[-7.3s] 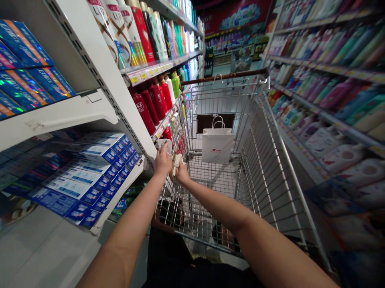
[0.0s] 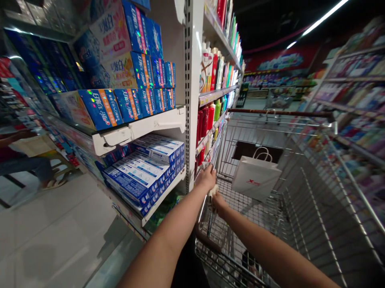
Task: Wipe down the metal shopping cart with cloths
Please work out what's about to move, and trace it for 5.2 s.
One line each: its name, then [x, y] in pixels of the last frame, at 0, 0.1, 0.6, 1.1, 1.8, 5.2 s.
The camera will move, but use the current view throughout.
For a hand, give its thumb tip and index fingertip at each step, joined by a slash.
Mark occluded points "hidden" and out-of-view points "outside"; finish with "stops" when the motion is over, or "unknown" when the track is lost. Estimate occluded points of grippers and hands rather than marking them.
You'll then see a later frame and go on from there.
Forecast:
cream cloth: [214, 190] [215, 185] [215, 179] [216, 172] [216, 168] hidden
right hand: [207, 189]/[207, 188] [211, 183]/[210, 181] [209, 186]/[209, 179] [212, 178]/[211, 170] [213, 176]/[212, 168] unknown

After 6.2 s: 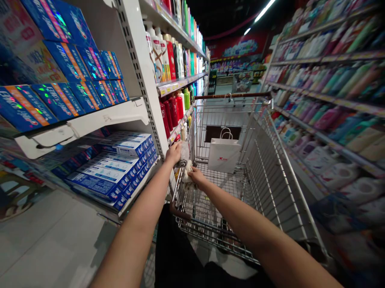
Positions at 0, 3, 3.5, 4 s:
cream cloth: [188, 170] hidden [188, 150] hidden
left hand: [180, 145]/[183, 142] [182, 154]/[181, 147] stops

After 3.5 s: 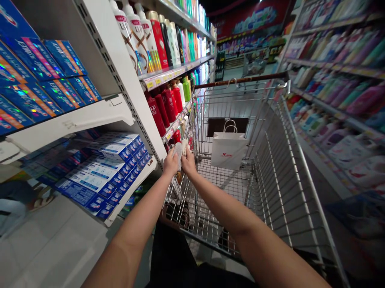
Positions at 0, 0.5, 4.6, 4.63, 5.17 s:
grey-white cloth: [177, 151] [178, 151] [176, 150] [176, 151] [172, 167]
cream cloth: [185, 148] hidden [183, 169] stops
left hand: [176, 154]/[176, 146] [176, 154]/[175, 147] [175, 152]/[174, 145] [175, 152]/[174, 145] [170, 165]/[169, 158]

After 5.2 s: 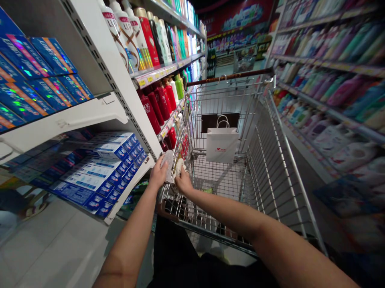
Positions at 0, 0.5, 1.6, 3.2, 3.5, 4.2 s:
grey-white cloth: [168, 163] [170, 162] [172, 154] [174, 142] stops
cream cloth: [179, 166] [180, 171] hidden hidden [181, 154] hidden
left hand: [166, 161]/[165, 155] [168, 163]/[167, 154] [170, 156]/[168, 148] [175, 146]/[173, 138] stops

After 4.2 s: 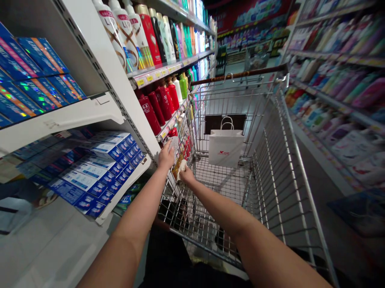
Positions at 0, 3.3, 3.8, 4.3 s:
grey-white cloth: [173, 145] [178, 140] [284, 162] [264, 182]
cream cloth: hidden [259, 146] [308, 160] [301, 166]
left hand: [172, 148]/[171, 140] [177, 144]/[175, 132] [282, 165]/[282, 154] [269, 187]/[271, 182]

